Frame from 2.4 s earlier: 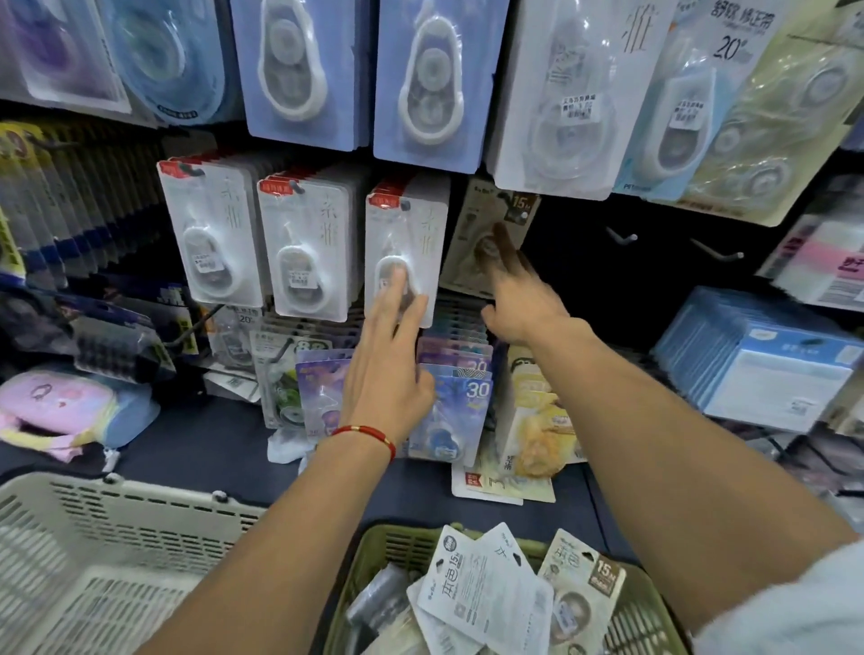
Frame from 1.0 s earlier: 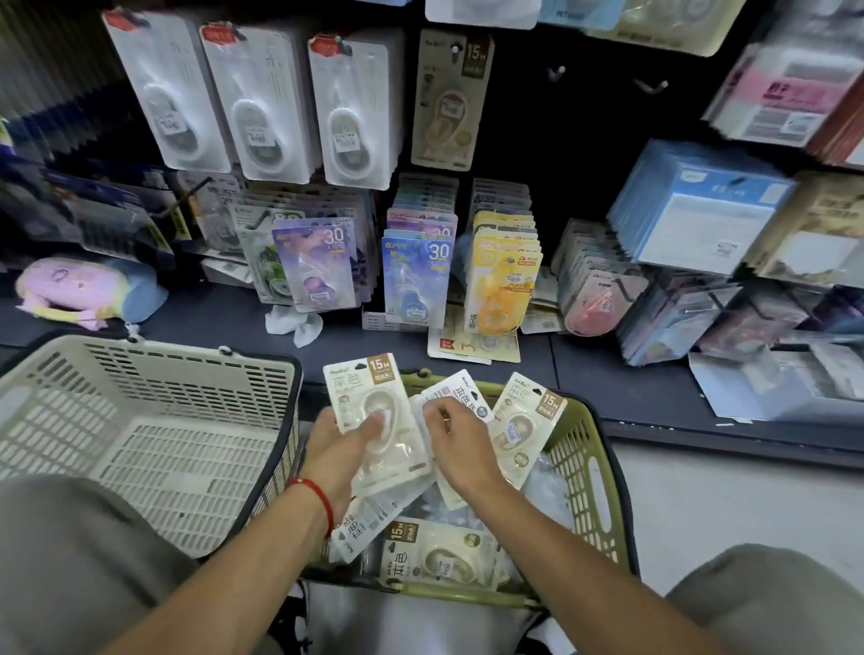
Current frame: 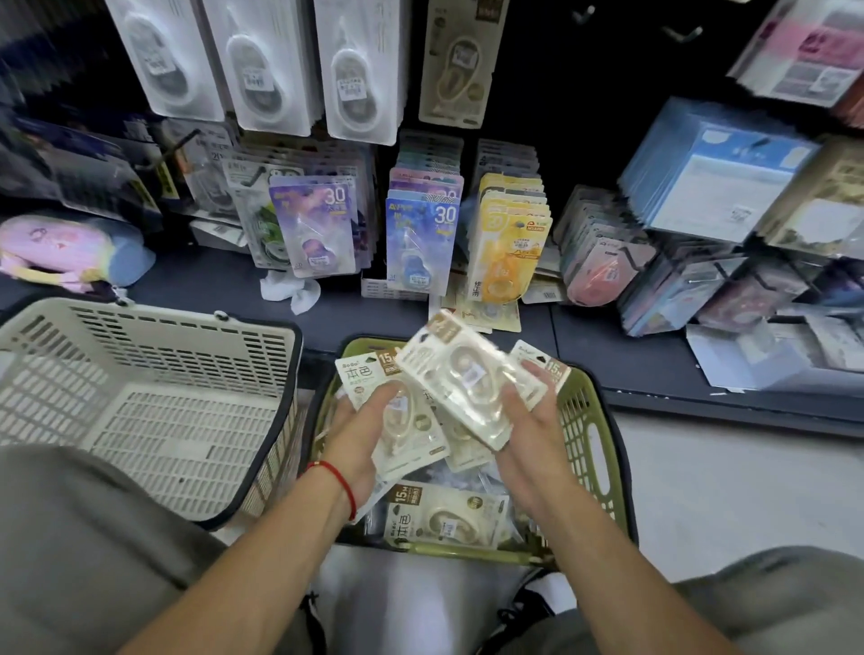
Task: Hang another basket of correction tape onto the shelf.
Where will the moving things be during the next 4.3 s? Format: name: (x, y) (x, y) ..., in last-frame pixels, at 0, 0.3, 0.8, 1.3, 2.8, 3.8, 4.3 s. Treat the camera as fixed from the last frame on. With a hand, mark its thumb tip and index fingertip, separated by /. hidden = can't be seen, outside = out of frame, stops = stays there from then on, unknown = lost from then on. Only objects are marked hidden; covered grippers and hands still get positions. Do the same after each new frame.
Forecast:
beige 15M correction tape pack: (543, 367) (543, 367) (543, 367) (543, 367) (475, 70) (467, 5) hidden
beige 15M correction tape pack: (391, 416) (326, 371) hidden hidden (245, 93) (262, 107) (269, 113)
beige 15M correction tape pack: (468, 375) (380, 408) (371, 410) (346, 378) hidden (344, 107) (362, 134)
beige 15M correction tape pack: (463, 443) (451, 411) (487, 393) (398, 396) (343, 117) (430, 134) (484, 62)
left hand: (401, 383)/(392, 381) (395, 404)/(366, 378) (376, 390)/(359, 383) (409, 405)/(388, 385) (358, 116)/(296, 104) (408, 126)/(374, 128) (341, 137)/(307, 112)
right hand: (500, 384)/(513, 362) (454, 405)/(460, 408) (486, 410)/(506, 399) (461, 388)/(467, 381) (492, 55)/(496, 88) (438, 159)/(456, 146) (497, 76)/(526, 63)

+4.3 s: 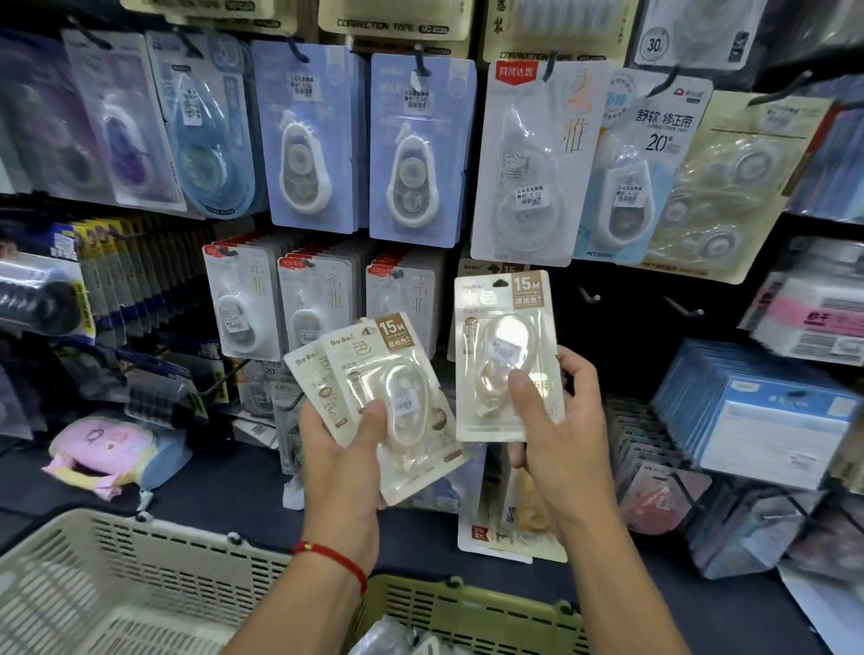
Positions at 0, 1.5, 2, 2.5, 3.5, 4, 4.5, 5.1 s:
beige 15M correction tape pack: (315, 382) (374, 414) (361, 408) (447, 390) (488, 321) (491, 316) (484, 319) (484, 319)
beige 15M correction tape pack: (394, 402) (490, 362) (490, 349) (495, 317) hidden hidden hidden hidden
beige 15M correction tape pack: hidden hidden hidden hidden hidden hidden outside (403, 646)
left hand: (375, 400)/(348, 377) (383, 419)/(362, 390) (372, 415)/(347, 388) (446, 422)/(408, 365) (412, 410)/(418, 355) (416, 420)/(415, 354) (366, 635)/(389, 598) outside/(319, 610)
right hand: (519, 367)/(545, 345) (503, 372)/(511, 365) (509, 384)/(513, 380) (478, 412)/(478, 413) (475, 408)/(468, 365) (483, 394)/(470, 347) outside/(435, 627) (423, 653)/(431, 640)

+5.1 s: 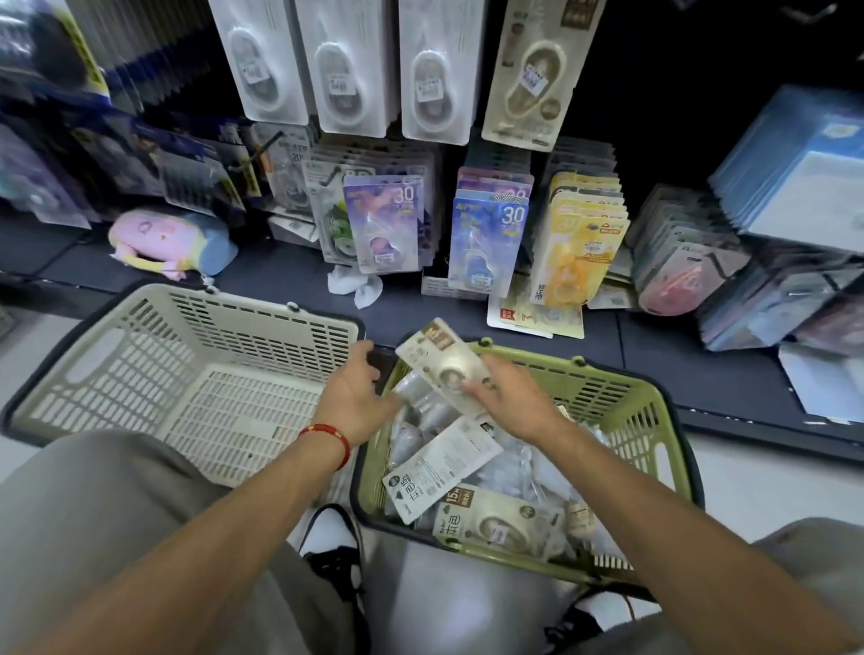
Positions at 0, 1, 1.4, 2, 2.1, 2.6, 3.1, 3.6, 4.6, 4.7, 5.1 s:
beige 15M correction tape pack: (494, 524) (494, 524) (494, 524) (548, 388) (557, 351) (545, 163) (545, 80) (548, 60) hidden hidden hidden
beige 15M correction tape pack: (447, 366) (507, 362) (452, 394) (440, 366) (470, 356) (484, 90) (429, 116) (428, 122) (553, 76) (550, 73) (564, 32)
beige 15M correction tape pack: (440, 467) (382, 357) (408, 363) (388, 322) (415, 306) (419, 57) (345, 55) (340, 62) (410, 89) (405, 85) (489, 99)
left hand: (403, 395)/(375, 348) (388, 360)/(385, 342) (459, 412)/(449, 383) (447, 376)/(425, 338) (472, 360)/(448, 321) (521, 157)/(464, 99) (452, 127)/(377, 84) (449, 138)/(382, 92) (454, 137)/(419, 107) (443, 136)/(410, 100) (490, 144)/(463, 126)
right hand: (461, 378)/(467, 373) (539, 366)/(537, 385) (496, 415)/(496, 428) (544, 377)/(555, 363) (562, 333)/(561, 319) (564, 163)/(556, 161) (566, 65)/(569, 64) (555, 123)/(577, 117) (588, 108)/(593, 101) (586, 109)/(594, 98) (518, 153)/(513, 148)

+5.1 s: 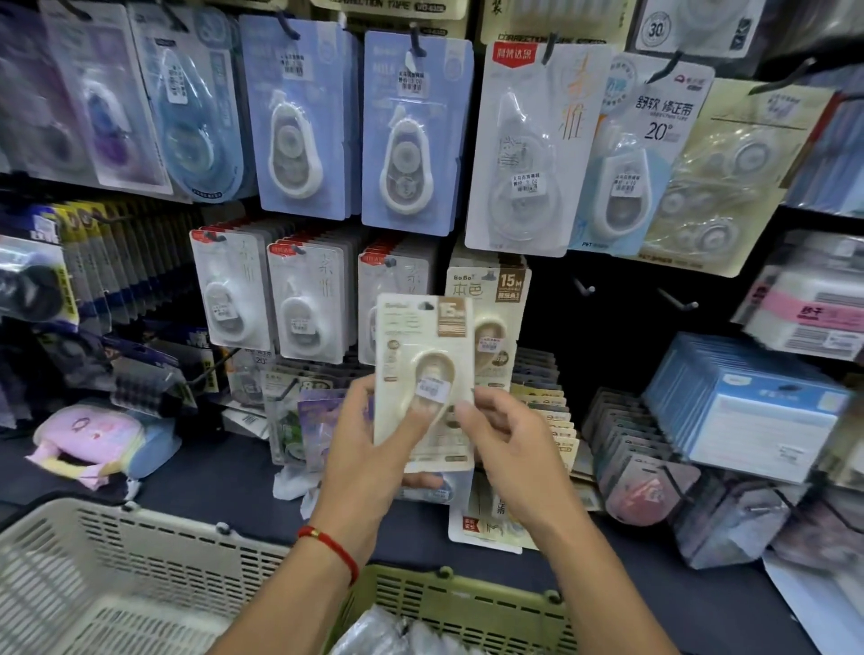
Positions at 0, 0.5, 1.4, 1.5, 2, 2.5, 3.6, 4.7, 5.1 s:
beige 15M correction tape pack: (424, 382) (479, 349) (486, 315) (489, 320) (470, 309) stops
left hand: (431, 400)/(407, 381) (444, 416)/(428, 366) (456, 430)/(477, 354) (455, 437)/(476, 369) outside outside outside outside outside
right hand: (460, 402)/(456, 397) (519, 372)/(518, 360) (497, 409)/(473, 359) (511, 416)/(486, 375) outside outside outside outside outside

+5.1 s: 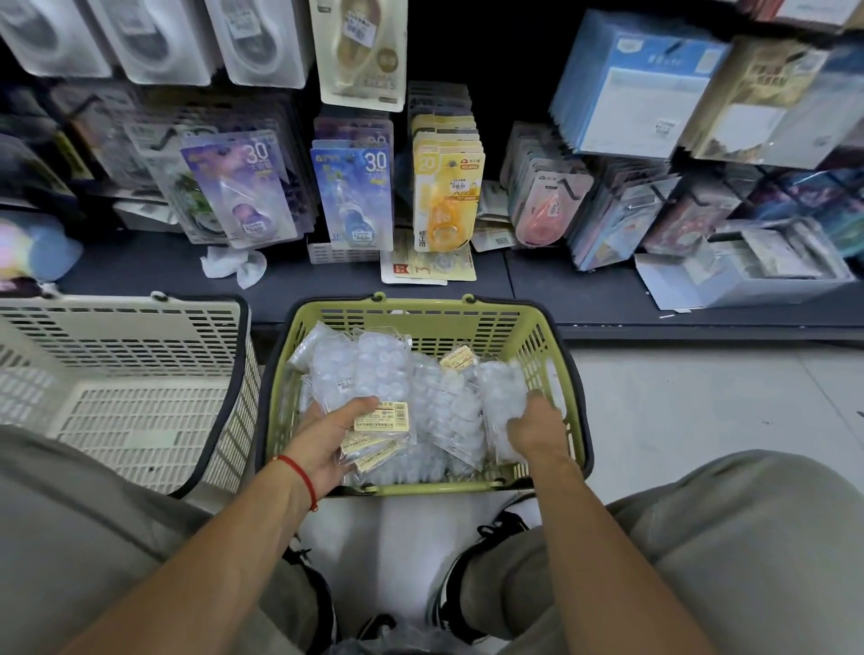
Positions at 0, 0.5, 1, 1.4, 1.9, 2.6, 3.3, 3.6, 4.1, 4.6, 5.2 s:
clear correction tape multipack: (502, 405) (456, 275) outside outside outside outside hidden hidden hidden hidden hidden
clear correction tape multipack: (381, 385) (385, 305) (379, 47) (351, 49) (352, 40) (381, 50) (474, 2) outside outside hidden hidden
clear correction tape multipack: hidden hidden hidden hidden hidden (304, 30) (339, 89) (339, 88) (370, 89) (477, 24) outside
clear correction tape multipack: hidden hidden hidden hidden hidden hidden hidden hidden hidden (345, 88) (382, 97)
left hand: (380, 403)/(367, 398) (425, 317)/(403, 296) (417, 37)/(350, 35) (359, 29)/(280, 19) (359, 16)/(282, 10) (366, 32)/(319, 30) (358, 62)/(302, 52) (362, 70)/(311, 54) (356, 42)/(320, 38) (352, 59)/(307, 48) (369, 107)/(343, 62)
right hand: (517, 421)/(528, 404) (462, 293)/(459, 277) (478, 52)/(485, 37) (488, 4)/outside (492, 12)/outside (408, 80)/(404, 80) (514, 22)/(498, 22) (486, 84)/(491, 80) (405, 107)/(411, 106) (512, 34)/(514, 39) (410, 104)/(407, 100)

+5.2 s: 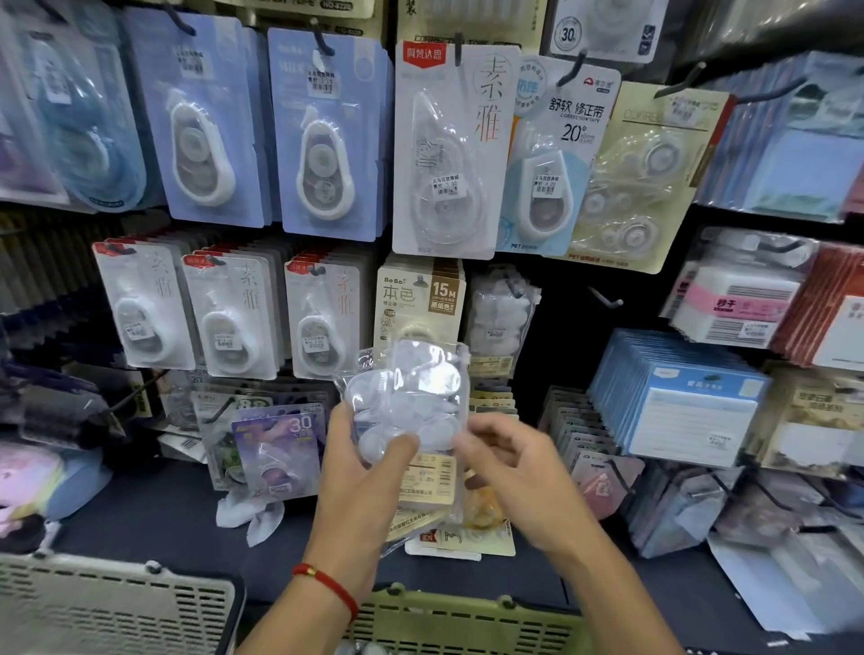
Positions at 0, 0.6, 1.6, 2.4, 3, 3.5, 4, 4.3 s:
clear correction tape multipack: (427, 419) (521, 368) (498, 336) hidden hidden hidden hidden hidden
clear correction tape multipack: (367, 405) (395, 444) (407, 449) (504, 373) (487, 339) (489, 305) (488, 346) (488, 346)
left hand: (413, 439)/(394, 396) (411, 434)/(388, 391) (417, 462)/(408, 391) (457, 452)/(457, 408) (433, 432)/(439, 369) (410, 441)/(428, 373) outside outside
right hand: (454, 435)/(451, 427) (540, 383)/(523, 380) (463, 432)/(457, 426) (536, 368)/(516, 387) (501, 407)/(495, 357) (496, 376)/(486, 323) outside outside

